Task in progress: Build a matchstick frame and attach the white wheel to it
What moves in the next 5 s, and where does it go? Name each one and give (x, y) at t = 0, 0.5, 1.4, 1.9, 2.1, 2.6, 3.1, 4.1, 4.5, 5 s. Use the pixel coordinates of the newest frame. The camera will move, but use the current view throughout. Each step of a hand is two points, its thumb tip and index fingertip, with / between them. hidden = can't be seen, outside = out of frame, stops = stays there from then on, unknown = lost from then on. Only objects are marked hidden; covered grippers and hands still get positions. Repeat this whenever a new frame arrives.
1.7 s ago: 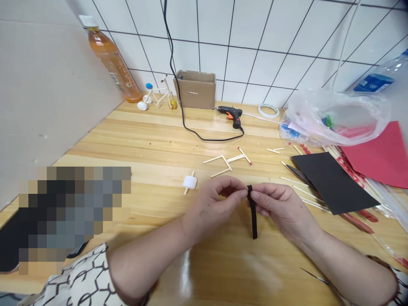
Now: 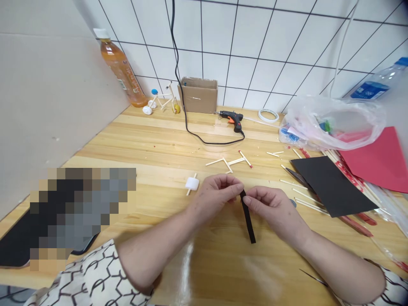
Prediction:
black paper strip: (248, 218) (247, 193) (255, 176) (236, 182) (234, 182) (234, 177) (249, 169) (250, 170) (250, 170) (253, 176)
metal thread snips: (293, 204) (293, 204) (293, 204) (273, 199) (267, 200) (282, 177) (277, 188) stops
left hand: (247, 188)/(242, 192) (258, 178)/(248, 180) (263, 175)/(259, 181) (252, 167)/(247, 172) (251, 166)/(245, 170) (250, 163)/(243, 171) (253, 167)/(248, 174) (253, 168)/(248, 173) (254, 168)/(249, 174) (256, 177)/(252, 180)
right hand: (242, 198)/(244, 206) (255, 176)/(254, 181) (258, 169)/(259, 179) (282, 205)/(275, 198) (287, 208)/(272, 203) (281, 187)/(274, 191) (276, 180)/(264, 198) (275, 180)/(265, 199) (273, 180)/(264, 198) (271, 182)/(264, 199)

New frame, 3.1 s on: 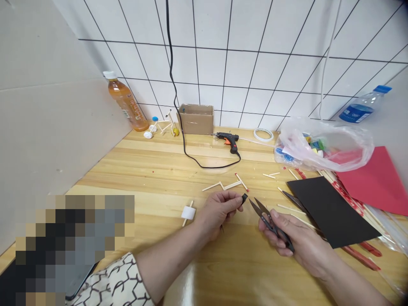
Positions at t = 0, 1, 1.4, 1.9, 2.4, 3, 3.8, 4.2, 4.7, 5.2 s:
black paper strip: (244, 199) (244, 199) (245, 200) (248, 205) (250, 206) (259, 222) (254, 196) (247, 198) (246, 193) (256, 205)
metal thread snips: (270, 223) (269, 223) (270, 223) (269, 224) (268, 224) (275, 215) (286, 208) (276, 214) (269, 215) (271, 217)
left hand: (247, 198)/(243, 202) (247, 198)/(243, 202) (248, 199)/(244, 203) (250, 207)/(247, 209) (250, 208)/(248, 211) (259, 222)/(258, 229) (254, 211)/(248, 206) (263, 218)/(258, 219) (259, 212)/(249, 214) (264, 227)/(253, 224)
right hand: (270, 210)/(260, 229) (269, 210)/(261, 230) (268, 210)/(260, 229) (266, 211)/(260, 230) (266, 213)/(265, 233) (260, 224)/(261, 225) (271, 212)/(272, 216) (262, 218)/(263, 221) (260, 219)/(258, 224) (255, 225)/(262, 230)

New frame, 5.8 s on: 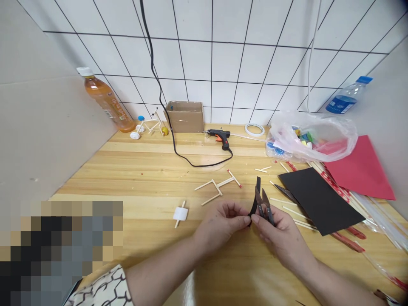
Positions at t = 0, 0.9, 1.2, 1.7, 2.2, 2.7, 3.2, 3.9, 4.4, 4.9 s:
black paper strip: (256, 200) (250, 187) (252, 188) (254, 188) (253, 189) (246, 184) (226, 184) (226, 184) (224, 193) (233, 188)
metal thread snips: (266, 209) (258, 212) (258, 212) (257, 213) (258, 213) (257, 212) (266, 203) (258, 218) (270, 222) (270, 222)
small folded black paper piece: hidden hidden hidden hidden hidden hidden (249, 218) (259, 238) (256, 237) (256, 235)
left hand: (256, 221)/(249, 220) (249, 205)/(240, 205) (249, 206)/(241, 207) (249, 208)/(241, 208) (250, 207)/(242, 209) (250, 209)/(242, 210) (253, 223)/(246, 221) (255, 241)/(256, 244) (253, 240)/(254, 244) (254, 238)/(253, 239)
right hand: (252, 214)/(257, 224) (258, 213)/(259, 226) (258, 215)/(254, 223) (258, 216)/(250, 218) (258, 216)/(251, 219) (258, 215)/(253, 221) (265, 205)/(260, 203) (253, 204)/(251, 207) (228, 190)/(226, 194) (239, 186)/(236, 190)

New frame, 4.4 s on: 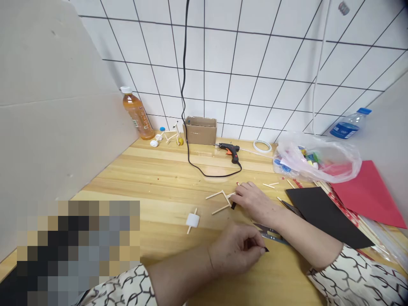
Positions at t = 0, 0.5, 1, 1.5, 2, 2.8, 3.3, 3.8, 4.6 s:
black paper strip: (234, 204) (242, 200) hidden hidden hidden hidden hidden hidden hidden
black paper sheet: (328, 214) (328, 214) (328, 214) (319, 206) (325, 212) (304, 174) (287, 167) (268, 160) (130, 190)
small folded black paper piece: (266, 250) (266, 248) (260, 229) (258, 228) (256, 226) (257, 226) (256, 226) (258, 228) hidden
left hand: (262, 253)/(264, 257) (263, 251)/(262, 253) (265, 232)/(257, 233) (264, 230)/(255, 229) (261, 227)/(253, 227) (262, 227)/(253, 227) (261, 227)/(253, 228) (262, 230)/(255, 229) (259, 231)/(257, 224)
right hand: (237, 202)/(235, 206) (248, 199)/(245, 202) (282, 187)/(277, 184) (322, 215)/(331, 210) (347, 210)/(338, 203) (321, 172)/(317, 165) unknown

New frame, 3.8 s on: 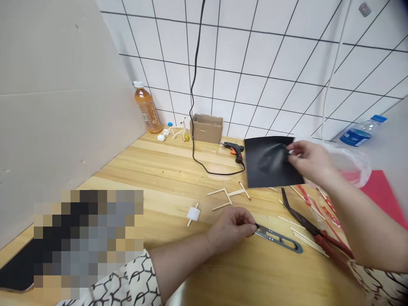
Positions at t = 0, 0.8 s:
black paper sheet: (272, 162) (137, 179)
right hand: (290, 157)/(284, 151) (179, 163)/(177, 155)

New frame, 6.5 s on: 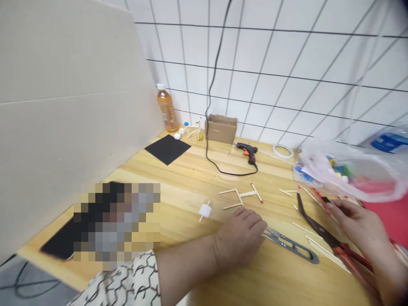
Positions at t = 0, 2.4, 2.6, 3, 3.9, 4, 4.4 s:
small folded black paper piece: hidden hidden hidden (290, 214) (309, 208) (311, 207) (311, 211)
small black paper piece: (326, 200) (313, 206) stops
left hand: (264, 238)/(264, 232) (212, 181)/(215, 179) (212, 183)/(215, 183) (216, 190)/(218, 191) (221, 193)/(221, 193) stops

